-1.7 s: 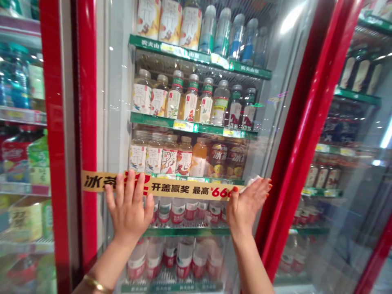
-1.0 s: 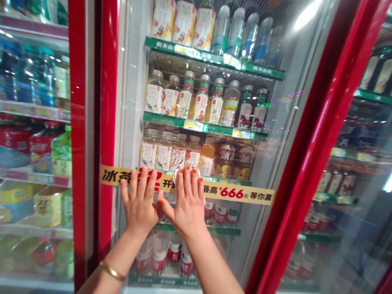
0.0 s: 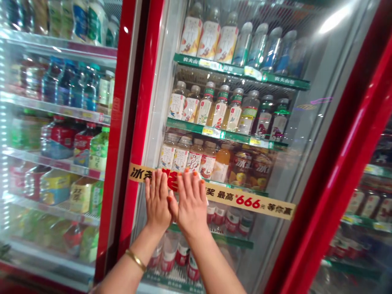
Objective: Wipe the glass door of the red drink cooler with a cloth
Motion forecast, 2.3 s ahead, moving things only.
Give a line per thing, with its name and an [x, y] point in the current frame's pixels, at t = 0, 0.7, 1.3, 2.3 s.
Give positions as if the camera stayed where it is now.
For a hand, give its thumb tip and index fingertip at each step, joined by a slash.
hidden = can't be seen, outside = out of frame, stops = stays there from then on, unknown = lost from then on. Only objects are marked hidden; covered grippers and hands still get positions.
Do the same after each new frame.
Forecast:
white cloth: [192, 180] [191, 170] [187, 189] [158, 183]
left hand: [172, 191]/[165, 175] [163, 196]/[153, 181] [177, 187]/[170, 166] [183, 199]/[161, 172]
right hand: [179, 194]/[190, 173] [171, 189]/[173, 166] [208, 200]/[214, 176] [252, 206]/[264, 189]

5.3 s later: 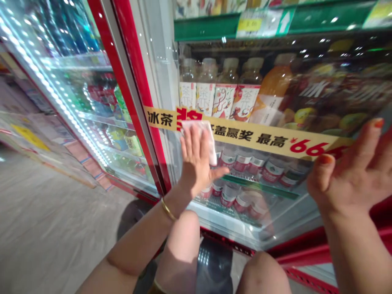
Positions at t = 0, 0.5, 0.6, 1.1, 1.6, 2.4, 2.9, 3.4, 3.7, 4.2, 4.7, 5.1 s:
white cloth: [200, 140] [203, 152] [197, 163] [187, 155] [195, 151] [230, 152] [225, 161] [207, 170] [196, 146] [217, 151] [244, 165] [206, 142]
left hand: [226, 179]/[200, 138] [221, 174]/[199, 140] [217, 179]/[200, 148] [211, 169]/[194, 143] [222, 169]/[203, 140] [250, 179]/[230, 138] [240, 178]/[223, 144] [225, 183]/[203, 159] [230, 172]/[193, 144] [249, 178]/[211, 145] [268, 193]/[236, 148] [240, 162]/[205, 137]

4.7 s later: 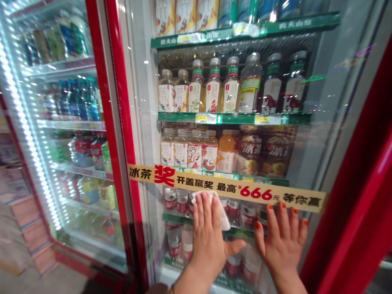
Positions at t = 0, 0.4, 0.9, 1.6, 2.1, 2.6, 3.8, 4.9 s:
white cloth: [212, 210] [179, 191] [169, 195] [199, 237] [189, 243] [182, 245] [168, 203] [228, 208]
left hand: [234, 237]/[204, 194] [210, 207]/[179, 186] [195, 208]/[169, 192] [213, 252]/[199, 224] [201, 254]/[189, 231] [197, 256]/[183, 234] [182, 215]/[165, 202] [241, 216]/[225, 189]

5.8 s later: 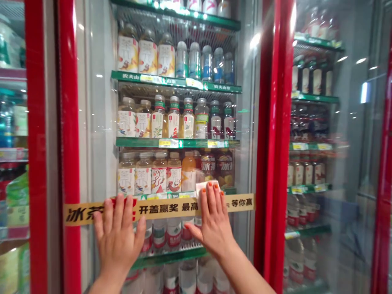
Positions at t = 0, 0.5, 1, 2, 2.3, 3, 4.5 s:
white cloth: [208, 194] [224, 177] [231, 150] [234, 106] [192, 161] [194, 90] [149, 113]
right hand: [193, 211]/[213, 185] [205, 201]/[218, 172] [212, 174]/[224, 148] [212, 132]/[225, 107] [201, 186]/[189, 153] [172, 124]/[182, 93] [137, 147]/[146, 111]

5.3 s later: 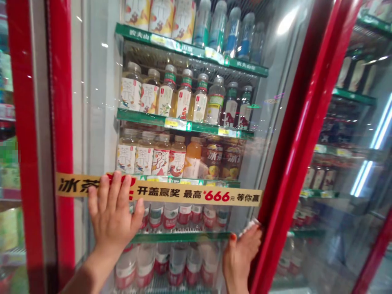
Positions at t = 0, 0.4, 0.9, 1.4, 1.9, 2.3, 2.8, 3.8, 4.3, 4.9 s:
white cloth: [249, 229] [233, 259] [239, 257] [239, 238] [245, 231] [238, 229] [240, 225] [249, 216] [232, 209] [200, 197]
left hand: [141, 198]/[127, 178] [141, 199]/[128, 179] [141, 200]/[128, 180] [140, 200]/[127, 180] [141, 199]/[126, 180] [129, 230]/[122, 216] [127, 233]/[120, 219] stops
right hand: [218, 238]/[242, 229] [202, 264]/[222, 255] [209, 263]/[234, 257] [217, 247]/[241, 237] [222, 238]/[247, 230] [212, 240]/[235, 228] [219, 230]/[244, 220] [226, 226]/[251, 216] [211, 223]/[234, 208] [176, 222]/[194, 200]

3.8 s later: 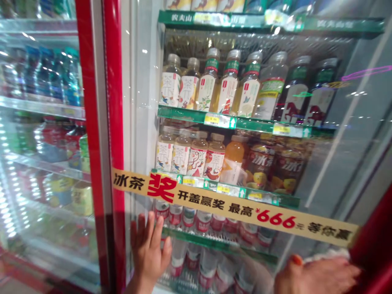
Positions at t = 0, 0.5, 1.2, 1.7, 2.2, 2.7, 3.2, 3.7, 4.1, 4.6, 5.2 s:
white cloth: [328, 258] [297, 241] [249, 214] [256, 208] [278, 211] [250, 212] [252, 216] [234, 227] [257, 189] [198, 164] [154, 210]
right hand: [283, 259]/[331, 259] [261, 249]/[302, 240] [217, 236]/[242, 217] [220, 229]/[251, 210] [243, 231]/[283, 218] [225, 233]/[262, 212] [233, 232]/[267, 211] [214, 244]/[239, 216] [216, 219]/[247, 193] [175, 206]/[185, 170] [151, 240]/[143, 211]

